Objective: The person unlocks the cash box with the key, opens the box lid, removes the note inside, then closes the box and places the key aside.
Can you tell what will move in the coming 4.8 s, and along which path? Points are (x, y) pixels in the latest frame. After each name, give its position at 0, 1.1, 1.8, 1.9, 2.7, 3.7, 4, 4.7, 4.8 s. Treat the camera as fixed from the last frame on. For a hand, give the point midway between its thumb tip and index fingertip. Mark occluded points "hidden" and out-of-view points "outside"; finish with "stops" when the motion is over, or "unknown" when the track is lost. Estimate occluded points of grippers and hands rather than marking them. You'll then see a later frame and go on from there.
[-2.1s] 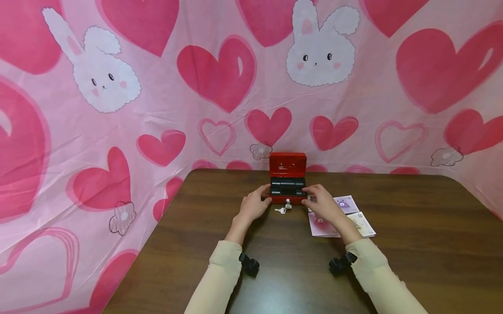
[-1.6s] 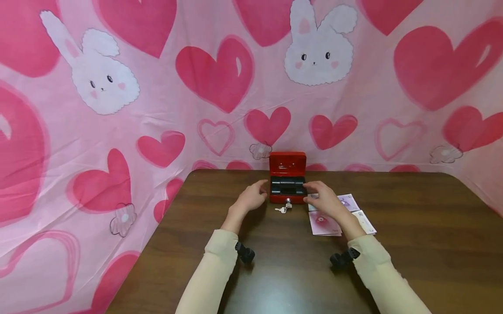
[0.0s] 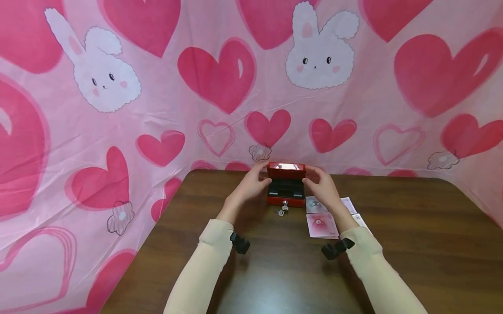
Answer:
left hand: (271, 172) (270, 193) (272, 197) stops
right hand: (306, 174) (307, 189) (301, 192) stops

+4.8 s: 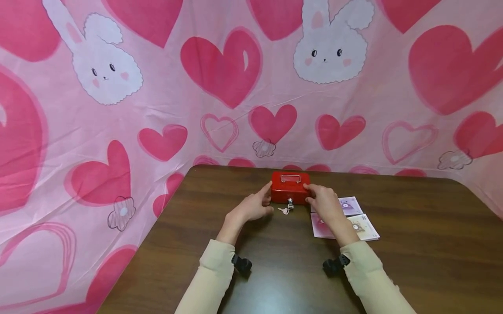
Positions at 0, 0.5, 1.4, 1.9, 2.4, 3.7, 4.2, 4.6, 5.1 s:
right hand: (307, 192) (302, 196) (292, 214) (292, 214) (292, 213) (308, 190) (298, 202) (294, 210) (292, 210)

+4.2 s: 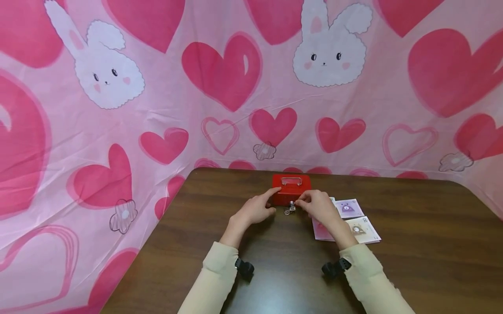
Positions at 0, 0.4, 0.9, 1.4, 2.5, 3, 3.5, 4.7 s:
right hand: (298, 204) (294, 212) (293, 212) (294, 211) (291, 209) stops

